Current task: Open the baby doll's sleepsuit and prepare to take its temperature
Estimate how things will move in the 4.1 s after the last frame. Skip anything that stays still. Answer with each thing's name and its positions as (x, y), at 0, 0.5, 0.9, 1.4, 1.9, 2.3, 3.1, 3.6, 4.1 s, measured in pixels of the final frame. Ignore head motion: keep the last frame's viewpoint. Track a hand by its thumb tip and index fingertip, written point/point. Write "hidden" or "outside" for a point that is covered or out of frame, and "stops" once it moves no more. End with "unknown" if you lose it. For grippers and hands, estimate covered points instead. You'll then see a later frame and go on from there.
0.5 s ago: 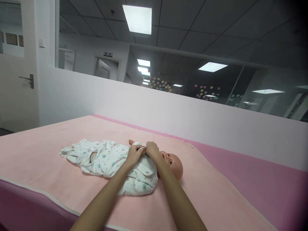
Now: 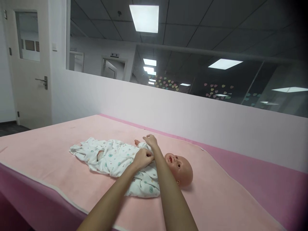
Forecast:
left hand: (153, 158)/(150, 164) (148, 149)/(150, 154) (142, 149)/(143, 146) (142, 151)/(141, 149) stops

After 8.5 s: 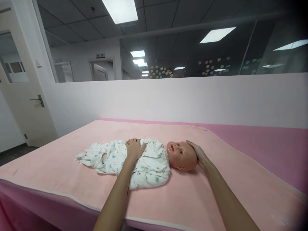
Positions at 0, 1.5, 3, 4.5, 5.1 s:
left hand: (144, 143)/(141, 143) (153, 143)/(153, 146) (155, 148)/(155, 149) stops
right hand: (186, 141)/(182, 144) (152, 157)/(149, 155) (152, 150)/(151, 147) unknown

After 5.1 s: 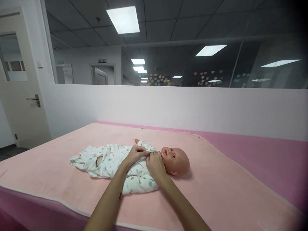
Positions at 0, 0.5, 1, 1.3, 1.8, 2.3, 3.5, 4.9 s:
thermometer with blue cap: hidden hidden (154, 147) (165, 151) (183, 196) (179, 194) (180, 197) (178, 189)
left hand: (149, 152)/(149, 154) (148, 150)/(149, 150) (142, 145)/(145, 145) (149, 150)/(152, 151) (154, 158)/(156, 157) (153, 158)/(155, 158) (151, 158)/(153, 158) (150, 156)/(151, 155)
right hand: (150, 156)/(149, 158) (157, 148)/(154, 146) (168, 146)/(164, 142) (180, 142)/(180, 138) (185, 212)/(182, 206) (182, 211)/(181, 206) (185, 212)/(182, 209) (153, 160)/(149, 160)

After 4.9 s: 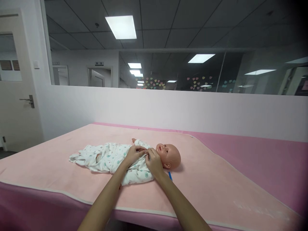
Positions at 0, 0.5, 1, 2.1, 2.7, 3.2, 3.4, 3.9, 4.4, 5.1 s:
left hand: (147, 151)/(147, 151) (146, 151)/(148, 150) (145, 153)/(148, 150) (144, 154)/(149, 150) (144, 152)/(148, 152) (144, 152)/(147, 153) (144, 152)/(147, 153) (143, 153)/(148, 148) (135, 150)/(140, 150) (136, 152)/(141, 151)
right hand: (150, 155)/(145, 155) (149, 156)/(145, 155) (149, 154)/(146, 153) (148, 154)/(145, 152) (149, 154)/(146, 151) (149, 154)/(145, 152) (150, 154)/(145, 152) (148, 153)/(146, 150) (147, 154)/(144, 151) (140, 156)/(139, 155)

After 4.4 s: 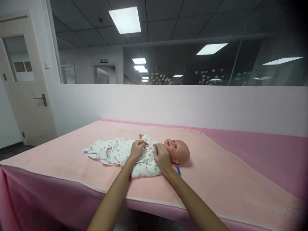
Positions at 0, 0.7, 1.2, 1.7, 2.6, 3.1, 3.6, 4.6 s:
left hand: (144, 145)/(148, 146) (144, 148)/(149, 146) (146, 150)/(150, 145) (146, 150)/(147, 144) (148, 149)/(150, 146) (147, 146)/(148, 145) (138, 150)/(138, 150) (136, 148)/(138, 147)
right hand: (156, 150)/(152, 146) (149, 151)/(148, 150) (149, 148)/(147, 148) (150, 147)/(148, 148) (147, 150)/(146, 148) (147, 149)/(146, 148) (147, 149)/(146, 149) (136, 150)/(136, 150)

